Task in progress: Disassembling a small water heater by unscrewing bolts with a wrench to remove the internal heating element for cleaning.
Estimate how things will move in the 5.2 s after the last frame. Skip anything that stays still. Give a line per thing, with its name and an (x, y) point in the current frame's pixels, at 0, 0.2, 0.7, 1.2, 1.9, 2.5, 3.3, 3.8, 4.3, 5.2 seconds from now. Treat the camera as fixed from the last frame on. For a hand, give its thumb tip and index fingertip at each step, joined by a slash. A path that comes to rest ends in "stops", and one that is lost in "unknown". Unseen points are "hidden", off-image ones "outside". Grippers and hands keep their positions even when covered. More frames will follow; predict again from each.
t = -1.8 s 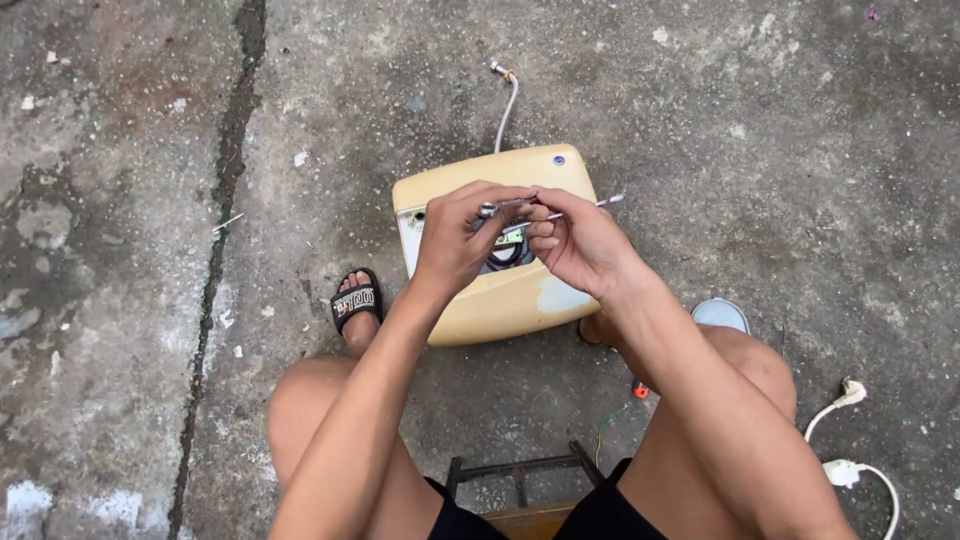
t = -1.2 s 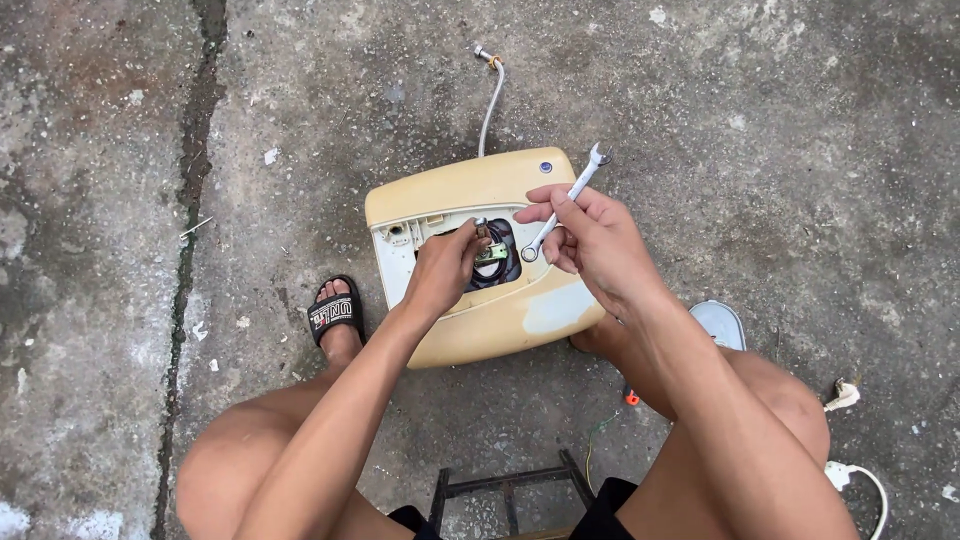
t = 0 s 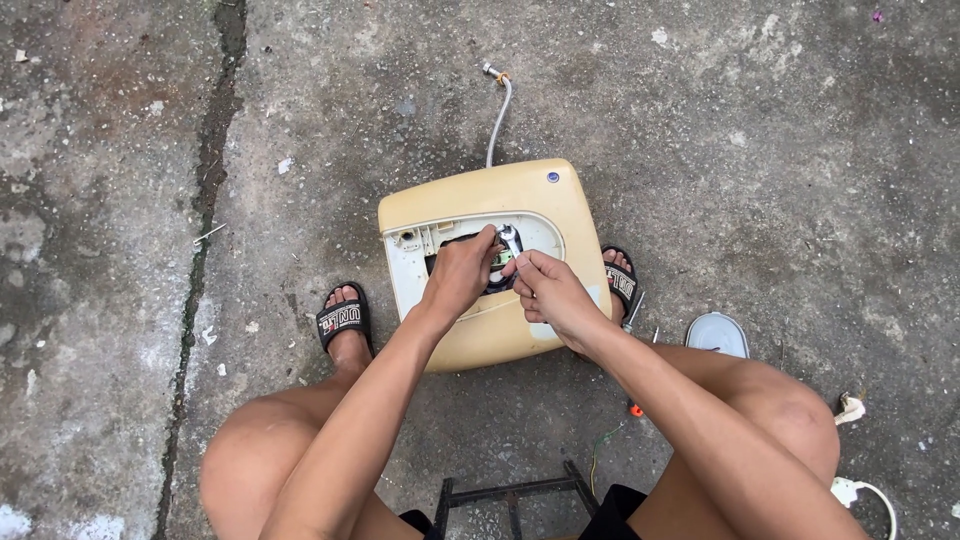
silver combination wrench: (519, 258) (515, 253) (515, 258) (521, 277) (502, 263) (534, 247) (514, 236) (486, 237) (475, 259) (459, 272)
metal socket tool: (497, 237) (496, 237) (500, 238) (496, 238) (496, 239) (501, 239) (498, 233) (468, 240) (454, 237) (458, 259)
beige water heater: (492, 266) (492, 266) (492, 266) (492, 266) (492, 266) (492, 266) (492, 266) (471, 276) (454, 277) (456, 288)
left hand: (496, 246)/(490, 254) (494, 248)/(490, 254) (497, 251)/(493, 257) (494, 250)/(488, 256) (488, 259)/(489, 258) (497, 253)/(493, 255) (496, 248)/(490, 254) (475, 259)/(467, 264) (450, 258)/(448, 262) (451, 274)/(455, 280)
right hand: (521, 260)/(503, 273) (520, 255)/(503, 266) (516, 269)/(495, 276) (520, 269)/(499, 282) (502, 271)/(487, 283) (524, 249)/(523, 256) (520, 242)/(511, 229) (486, 238)/(491, 230) (463, 259)/(462, 269) (461, 270)/(451, 277)

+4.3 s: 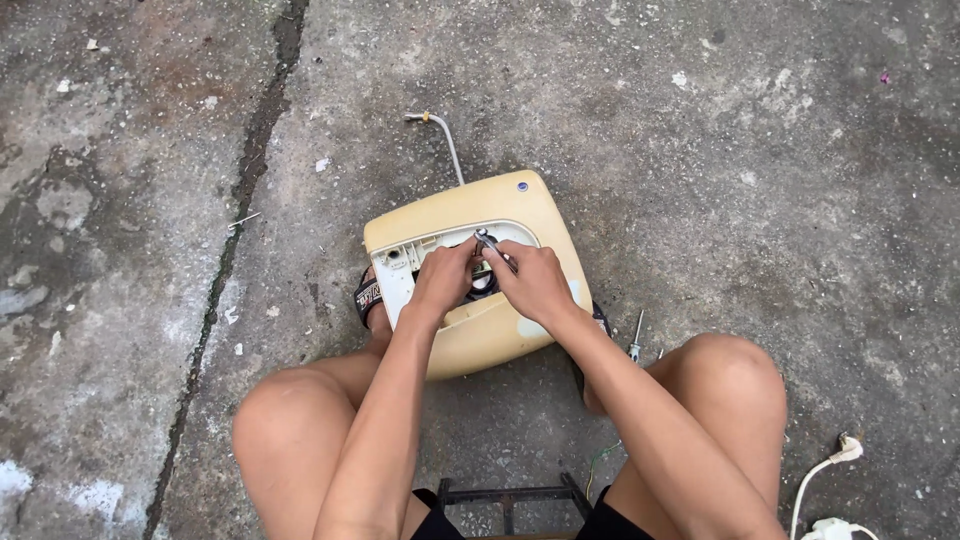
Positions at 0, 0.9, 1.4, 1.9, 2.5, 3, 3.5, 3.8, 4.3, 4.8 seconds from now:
silver combination wrench: (501, 255) (486, 265) (496, 258) (500, 255) (500, 266) (505, 269) (502, 273) (498, 276) (500, 267) (504, 260)
metal socket tool: (482, 237) (483, 257) (490, 257) (492, 255) (489, 253) (496, 249) (506, 259) stops
left hand: (476, 257)/(473, 260) (476, 270)/(479, 276) (480, 270)/(478, 278) (485, 268)/(480, 277) (480, 268)/(478, 275) (482, 265)/(476, 275) (486, 272)/(481, 281) (480, 271)/(480, 282) (487, 273)/(483, 280) (493, 269)/(487, 277)
right hand: (490, 254)/(489, 264) (489, 263)/(478, 270) (500, 263)/(509, 259) (499, 259)/(517, 258) (492, 268)/(502, 271) (495, 267)/(498, 276) (499, 278)/(485, 281) (496, 277)/(482, 280) (497, 274)/(509, 291) (500, 278)/(516, 284)

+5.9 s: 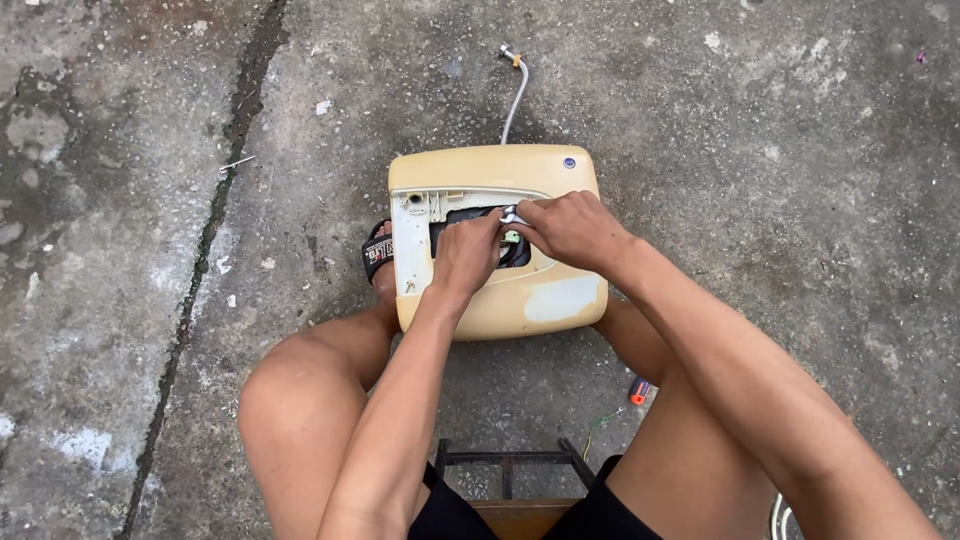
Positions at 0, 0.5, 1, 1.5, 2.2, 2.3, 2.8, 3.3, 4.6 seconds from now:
silver combination wrench: (516, 219) (528, 230) (519, 237) (521, 237) (529, 226) (529, 220) (518, 199) (522, 236) (534, 234)
metal socket tool: (507, 214) (516, 204) (519, 216) (522, 216) (523, 222) (521, 218) (508, 202) (503, 205) (526, 215)
right hand: (517, 227)/(535, 222) (517, 237)/(519, 240) (517, 252)/(500, 246) (513, 251)/(497, 241) (522, 246)/(541, 248) (528, 239)/(547, 237) (524, 204)/(535, 199) (513, 240)/(508, 236) (530, 250)/(536, 264)

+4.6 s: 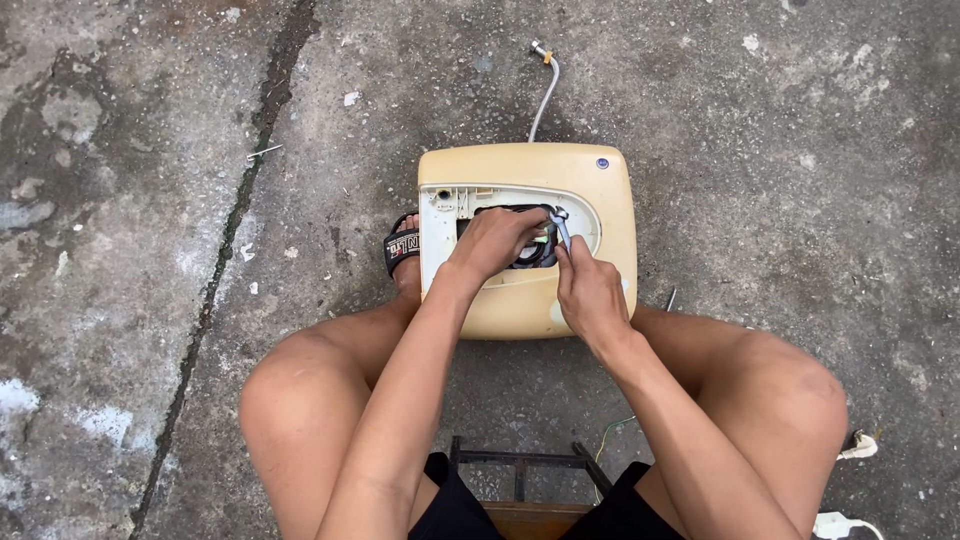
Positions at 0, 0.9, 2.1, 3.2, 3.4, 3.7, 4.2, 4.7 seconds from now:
silver combination wrench: (564, 234) (560, 192) (559, 235) (577, 211) (564, 209) (558, 234) (553, 246) (551, 244)
metal socket tool: (557, 214) (535, 198) (550, 211) (549, 207) (535, 201) (536, 201) (546, 210) (551, 213)
right hand: (559, 251)/(564, 265) (570, 187)/(586, 195) (563, 244)/(554, 279) (585, 214)/(598, 212) (570, 217)/(597, 222) (553, 251)/(575, 254) (541, 270)/(557, 273) (534, 265)/(540, 277)

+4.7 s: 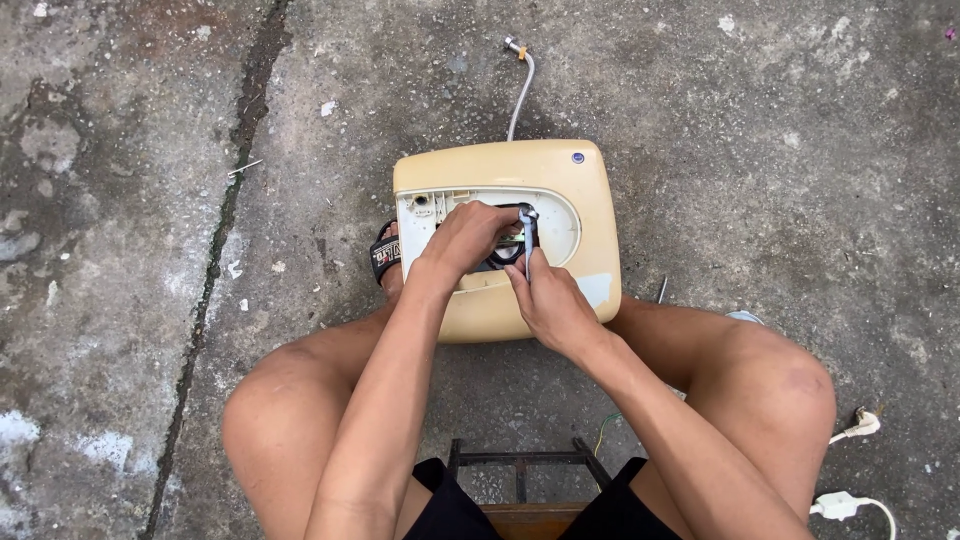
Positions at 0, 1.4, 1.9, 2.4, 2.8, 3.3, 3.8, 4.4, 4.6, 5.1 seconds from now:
silver combination wrench: (528, 246) (550, 209) (548, 219) (538, 239) (526, 240) (532, 234) (548, 203) (521, 256) (519, 253) (532, 206)
metal socket tool: (528, 214) (524, 205) (517, 203) (518, 213) (522, 217) (526, 220) (524, 194) (517, 213) (521, 216) (515, 207)
left hand: (514, 227)/(507, 238) (516, 225)/(511, 233) (509, 220)/(507, 226) (507, 225)/(509, 233) (509, 230)/(511, 237) (516, 228)/(515, 234) (515, 210)/(512, 219) (511, 230)/(511, 234) (513, 230)/(513, 233) (513, 223)/(508, 227)
right hand: (511, 268)/(519, 280) (557, 209)/(571, 211) (546, 226)/(571, 229) (533, 251)/(557, 258) (515, 256)/(520, 274) (539, 252)/(548, 257) (553, 221)/(571, 211) (518, 268)/(523, 274) (510, 272)/(514, 279) (560, 203)/(556, 211)

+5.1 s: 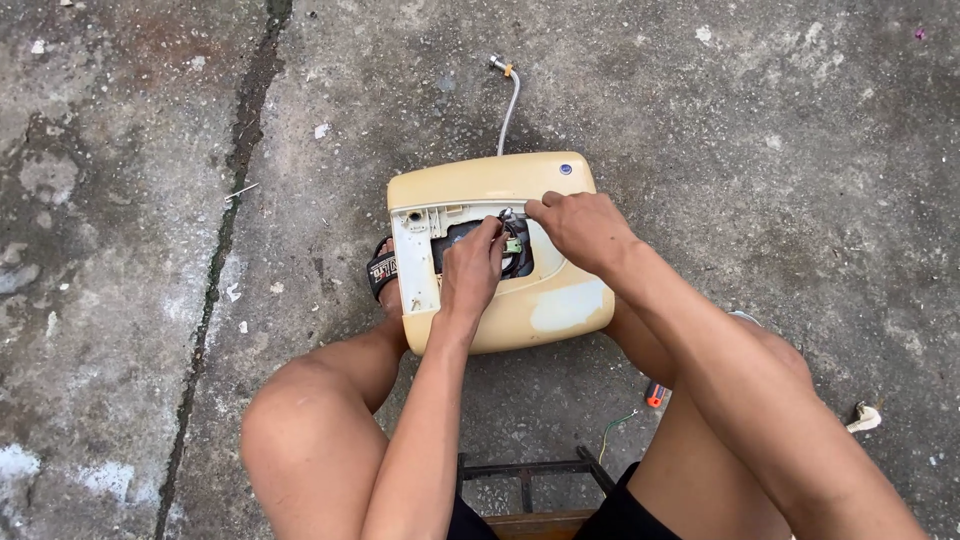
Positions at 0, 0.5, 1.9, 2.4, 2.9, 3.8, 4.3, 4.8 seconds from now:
silver combination wrench: (522, 218) (537, 216) (519, 256) (526, 245) (530, 225) (531, 250) (530, 253) (529, 215)
right hand: (549, 214)/(546, 222) (547, 225)/(548, 224) (519, 272)/(519, 281) (533, 252)/(538, 260) (541, 234)/(539, 231) (528, 271)/(536, 277) (526, 267)/(536, 273) (541, 226)/(544, 220)

